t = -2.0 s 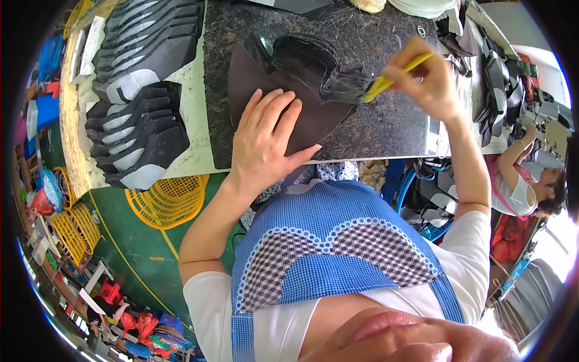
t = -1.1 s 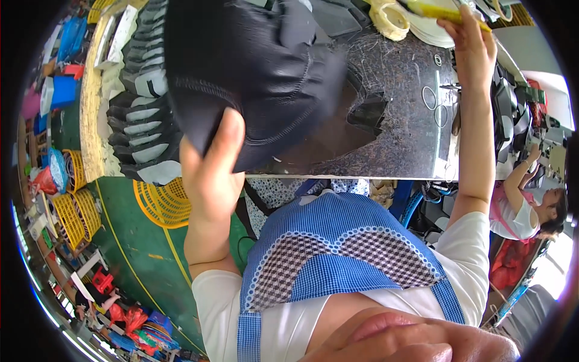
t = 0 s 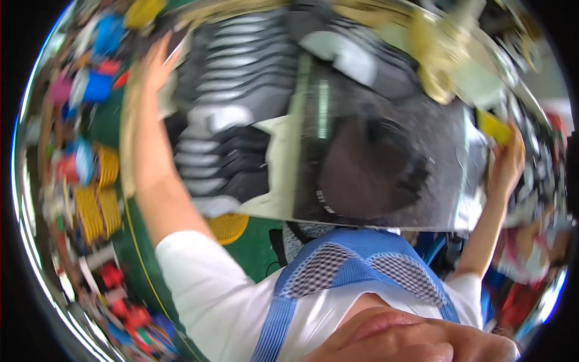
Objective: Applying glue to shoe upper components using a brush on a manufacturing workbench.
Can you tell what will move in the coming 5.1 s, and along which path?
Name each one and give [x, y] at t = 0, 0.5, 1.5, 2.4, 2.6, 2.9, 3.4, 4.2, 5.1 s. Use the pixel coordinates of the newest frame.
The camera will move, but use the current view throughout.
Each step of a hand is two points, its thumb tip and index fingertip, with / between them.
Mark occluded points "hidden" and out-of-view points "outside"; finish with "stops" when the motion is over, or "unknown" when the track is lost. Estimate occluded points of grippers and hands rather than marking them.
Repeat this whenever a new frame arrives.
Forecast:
yellow glue brush: [493, 127] [466, 86] [434, 168] [384, 113] [362, 96] [435, 139] [419, 208] [493, 94] [444, 74]
dark shoe upper piece: [176, 50] [161, 52] [161, 52] [161, 52] [161, 52] [161, 52] [161, 52] [161, 52] hidden
dark shoe upper piece: [366, 172] [366, 172] [364, 168] [364, 170] [368, 167] [366, 167] [372, 130] [332, 123] [160, 55]
left hand: [166, 58]/[160, 44] [345, 211]/[362, 182] [370, 213]/[372, 179] [373, 217]/[374, 182] [373, 216]/[379, 182] [357, 210]/[374, 178] [343, 164]/[341, 145] [266, 134]/[292, 126] [362, 221]/[380, 192]
right hand: [510, 129]/[506, 118] [479, 78]/[469, 82] [442, 154]/[444, 157] [366, 107]/[388, 98] [388, 83]/[393, 74] [444, 122]/[449, 123] [417, 211]/[411, 195] [499, 95]/[493, 88] [461, 66]/[459, 69]

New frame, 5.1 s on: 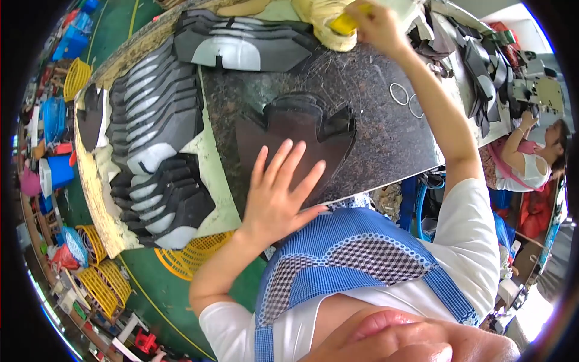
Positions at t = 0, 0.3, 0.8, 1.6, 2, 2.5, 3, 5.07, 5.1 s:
yellow glue brush: [349, 20] [320, 85] [336, 82] [361, 106] [258, 111] [345, 99] [329, 64] [376, 62] [364, 60]
dark shoe upper piece: [294, 152] [296, 150] [296, 148] [292, 152] [293, 151] [290, 147] [290, 149] [95, 128] [95, 128]
left hand: [314, 201]/[317, 165] [320, 201]/[324, 161] [320, 189]/[316, 151] [320, 185]/[305, 158] [323, 188]/[310, 161] [305, 179]/[305, 153] [254, 154]/[271, 145] [282, 137]/[277, 108] [279, 133]/[275, 106]
right hand: [363, 4]/[365, 9] [323, 47]/[327, 49] [339, 82]/[342, 75] [354, 99]/[358, 92] [244, 107]/[259, 82] [344, 94]/[349, 86] [345, 51]/[340, 49] [361, 56]/[350, 47] [349, 69]/[338, 59]

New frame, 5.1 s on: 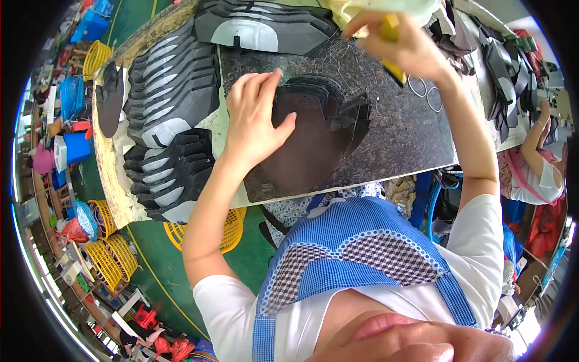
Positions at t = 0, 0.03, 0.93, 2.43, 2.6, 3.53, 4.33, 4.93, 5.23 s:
yellow glue brush: [391, 47] [378, 45] [424, 50] [360, 67] [369, 69] [392, 11] [441, 31] [429, 19] [375, 6]
dark shoe upper piece: [303, 143] [303, 143] [313, 142] [310, 128] [311, 129] [284, 114] [185, 94] [108, 109] [108, 109]
left hand: [293, 118]/[289, 89] [291, 114]/[288, 87] [303, 108]/[309, 89] [322, 172]/[322, 136] [324, 174]/[325, 138] [240, 131]/[263, 115] [168, 130]/[180, 119] [122, 115]/[110, 102] [298, 171]/[304, 136]
right hand: [375, 41]/[365, 31] [363, 53]/[352, 43] [407, 31]/[406, 20] [364, 63]/[366, 62] [357, 53]/[363, 55] outside/[403, 3] [470, 39]/[461, 30] [449, 12]/[444, 8] outside

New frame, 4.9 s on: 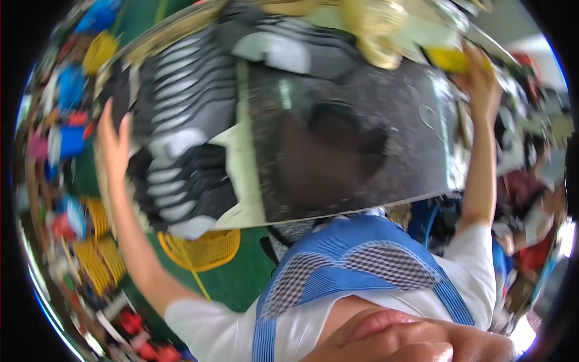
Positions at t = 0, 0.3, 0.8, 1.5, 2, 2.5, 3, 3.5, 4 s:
yellow glue brush: [450, 60] [402, 39] [340, 97] [391, 113] [341, 94] [420, 33] [376, 121] [445, 74] [422, 40]
dark shoe upper piece: [326, 165] [326, 165] [327, 155] [331, 152] [327, 153] [285, 138] [318, 151] [109, 133] [120, 125]
left hand: [131, 113]/[120, 96] [318, 195]/[329, 163] [344, 198]/[350, 160] [342, 195]/[337, 163] [341, 197]/[340, 163] [286, 176]/[298, 143] [283, 147]/[301, 141] [107, 151]/[100, 135] [168, 129]/[152, 108]
right hand: [470, 56]/[464, 50] [424, 27]/[417, 31] [345, 97]/[352, 91] [393, 113]/[396, 108] [325, 99]/[340, 86] [449, 30]/[437, 33] [376, 117]/[379, 108] [469, 75]/[459, 71] [431, 31]/[428, 31]

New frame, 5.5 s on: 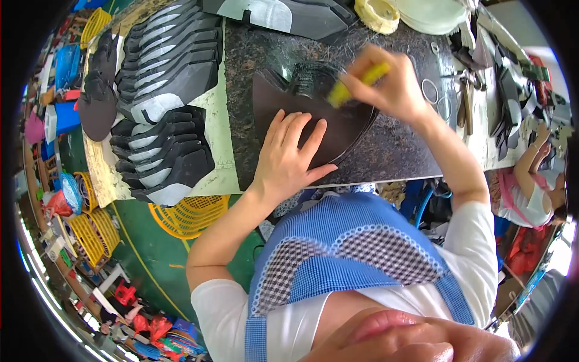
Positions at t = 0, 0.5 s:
yellow glue brush: [355, 85] [328, 49]
right hand: [341, 88]/[358, 80] [305, 52]/[326, 42]

